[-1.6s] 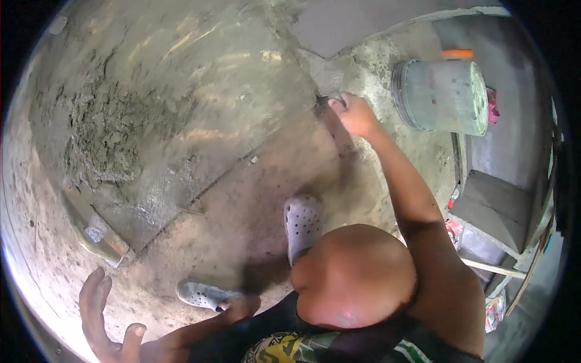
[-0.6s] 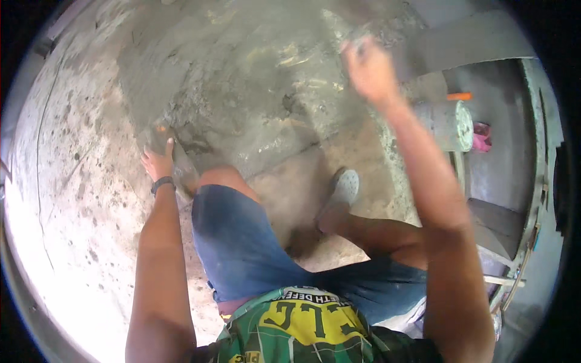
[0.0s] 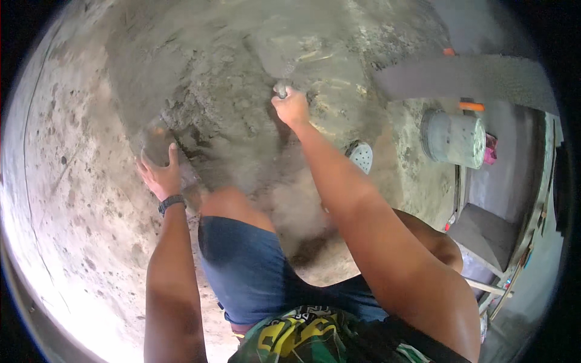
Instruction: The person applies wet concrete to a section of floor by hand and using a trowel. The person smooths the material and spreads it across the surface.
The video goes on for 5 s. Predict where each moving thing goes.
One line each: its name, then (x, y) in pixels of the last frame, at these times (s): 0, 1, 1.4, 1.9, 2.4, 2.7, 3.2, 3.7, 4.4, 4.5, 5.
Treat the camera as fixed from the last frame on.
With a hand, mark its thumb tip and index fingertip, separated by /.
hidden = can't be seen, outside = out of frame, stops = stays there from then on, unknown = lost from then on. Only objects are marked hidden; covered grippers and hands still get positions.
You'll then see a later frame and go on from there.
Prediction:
pointed trowel with yellow-tipped handle: (277, 71) (370, 109) (364, 51) (360, 47) (341, 46) (352, 43) (371, 53) (363, 56) (343, 32) (337, 32) (360, 29)
rectangular finishing trowel: (170, 159) (170, 168) (170, 167) (168, 163) (165, 165) (166, 165) (173, 160) (163, 166) (160, 166) (161, 166) (155, 160)
left hand: (172, 147)/(141, 153) (167, 147)/(138, 157) (172, 149)/(141, 154) (170, 150)/(141, 152) (170, 151)/(138, 154) (172, 152)/(140, 153) (173, 151)/(142, 150) (169, 156)/(138, 158) (165, 157)/(132, 161) (165, 157)/(132, 161) (169, 156)/(136, 154)
right hand: (275, 98)/(280, 94) (372, 116)/(375, 127) (360, 60)/(358, 61) (368, 55)/(368, 54) (342, 45)/(342, 45) (350, 45)/(352, 48) (366, 58)/(363, 72) (365, 60)/(376, 72) (347, 37)/(359, 47) (346, 37)/(357, 45) (354, 28)/(362, 43)

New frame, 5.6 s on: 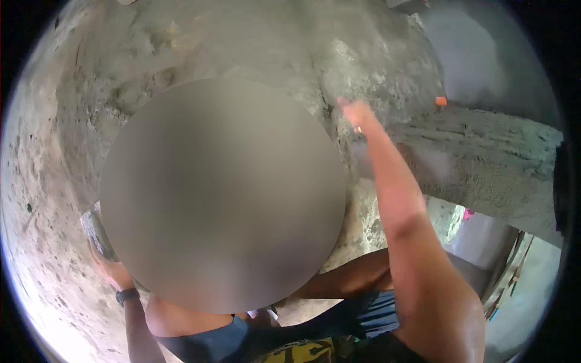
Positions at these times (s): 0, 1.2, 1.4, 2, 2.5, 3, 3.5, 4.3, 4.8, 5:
pointed trowel with yellow-tipped handle: (340, 93) (330, 72) (332, 61) (334, 51) (352, 56) (342, 68) (325, 71) (257, 176) (256, 197) (304, 206)
rectangular finishing trowel: (100, 238) (117, 241) (115, 244) (119, 241) (112, 242) (115, 241) (116, 244) (120, 252) (123, 249) (118, 251)
right hand: (339, 100)/(348, 113) (322, 86)/(335, 89) (330, 75)/(343, 81) (325, 54)/(340, 61) (349, 64)/(360, 70) (335, 81)/(346, 89) (314, 85)/(327, 87) (259, 201)/(273, 196) (257, 216)/(269, 213) (299, 219)/(305, 221)

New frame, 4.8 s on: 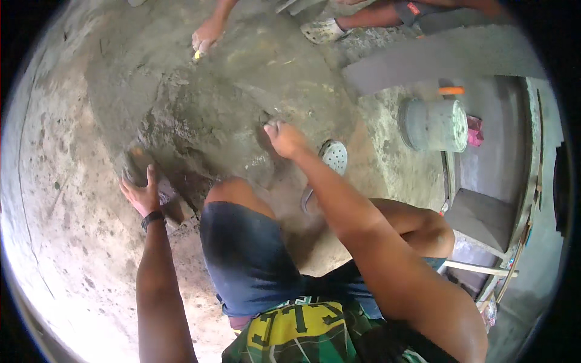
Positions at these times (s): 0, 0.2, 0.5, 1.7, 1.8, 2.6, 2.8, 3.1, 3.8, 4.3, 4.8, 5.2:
pointed trowel with yellow-tipped handle: (269, 111) (311, 114) (341, 124) (216, 102) (204, 104) (232, 166) (185, 132) (190, 99) (240, 120) (206, 197) (180, 124) (216, 127)
rectangular finishing trowel: (153, 181) (147, 190) (150, 185) (144, 176) (138, 182) (141, 179) (141, 177) (141, 181) (138, 190) (146, 206) stops
left hand: (151, 169)/(123, 173) (142, 179)/(121, 186) (141, 177)/(123, 188) (142, 175)/(124, 189) (139, 178)/(122, 192) (142, 176)/(125, 188) (144, 175)/(127, 186) (140, 179)/(124, 191) (140, 188)/(128, 194) (143, 209)/(133, 217) stops
right hand: (271, 123)/(283, 127) (309, 123)/(316, 131) (338, 133)/(336, 145) (215, 103)/(219, 124) (199, 104)/(212, 110) (229, 161)/(231, 178) (191, 126)/(191, 145) (187, 107)/(198, 110) (254, 140)/(270, 138) (241, 201)/(252, 193) (192, 128)/(211, 128) (216, 124)/(225, 143)

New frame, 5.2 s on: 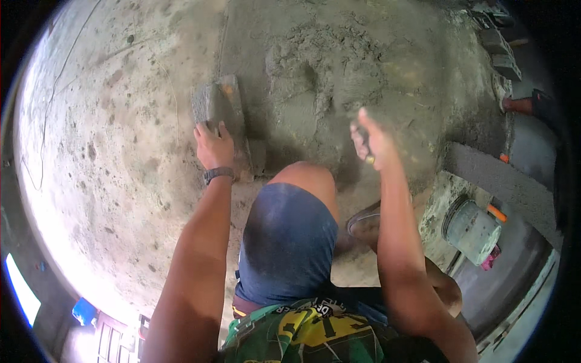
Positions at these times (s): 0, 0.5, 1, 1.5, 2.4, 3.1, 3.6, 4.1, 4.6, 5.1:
pointed trowel with yellow-tipped handle: (358, 113) (287, 68) (356, 100) (328, 68) (330, 173) (389, 88) (417, 140) (362, 85) (384, 83) (460, 116)
left hand: (222, 124)/(206, 126) (222, 124)/(205, 126) (221, 124)/(204, 128) (222, 123)/(207, 126) (222, 124)/(205, 125) (217, 125)/(200, 126) (220, 125)/(202, 127) (217, 125)/(196, 127) (215, 123)/(194, 124) (210, 124)/(187, 119)
right hand: (360, 111)/(353, 132) (288, 78)/(300, 90) (354, 105)/(355, 127) (334, 74)/(336, 95) (337, 184)/(348, 180) (390, 76)/(389, 98) (426, 135)/(411, 144) (369, 86)/(361, 95) (386, 97)/(389, 99) (454, 125)/(452, 143)

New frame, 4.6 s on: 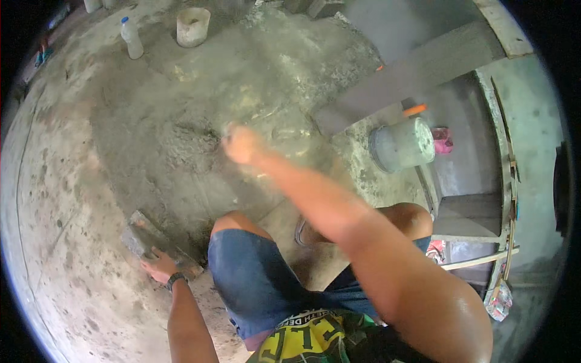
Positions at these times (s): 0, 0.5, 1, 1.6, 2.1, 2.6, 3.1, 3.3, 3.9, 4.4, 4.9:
pointed trowel with yellow-tipped handle: (222, 134) (303, 92) (301, 107) (262, 126) (262, 119) (266, 115) (294, 55) (274, 48) (276, 59) (267, 42) (261, 48)
rectangular finishing trowel: (160, 245) (150, 248) (145, 197) (152, 198) (158, 192) (156, 193) (153, 195) (147, 200) (149, 198) (148, 200) (149, 194)
left hand: (152, 247)/(142, 257) (151, 250)/(135, 257) (142, 194)/(120, 196) (147, 192)/(132, 198) (152, 186)/(138, 191) (146, 190)/(129, 195) (148, 194)/(130, 202) (146, 199)/(129, 206) (148, 197)/(133, 204) (146, 199)/(132, 205) (150, 193)/(135, 201)
right hand: (230, 143)/(236, 140) (303, 104)/(316, 115) (299, 120)/(304, 119) (261, 132)/(268, 133) (268, 120)/(276, 124) (268, 126)/(278, 126) (294, 56)/(305, 65) (275, 47)/(286, 55) (274, 64)/(286, 70) (268, 47)/(278, 49) (260, 51)/(274, 57)

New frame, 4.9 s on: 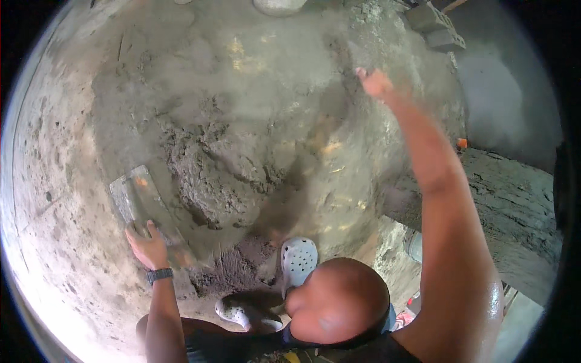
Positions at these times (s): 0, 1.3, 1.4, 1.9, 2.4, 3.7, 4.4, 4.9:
pointed trowel with yellow-tipped handle: (363, 62) (338, 93) (370, 68) (375, 70) (327, 143) (350, 164) (393, 110) (382, 128)
right hand: (361, 67)/(372, 81) (337, 100)/(347, 109) (370, 73)/(378, 84) (372, 79)/(382, 86) (336, 152)/(348, 156) (355, 169)/(362, 175) (384, 112)/(392, 127) (379, 133)/(382, 150)

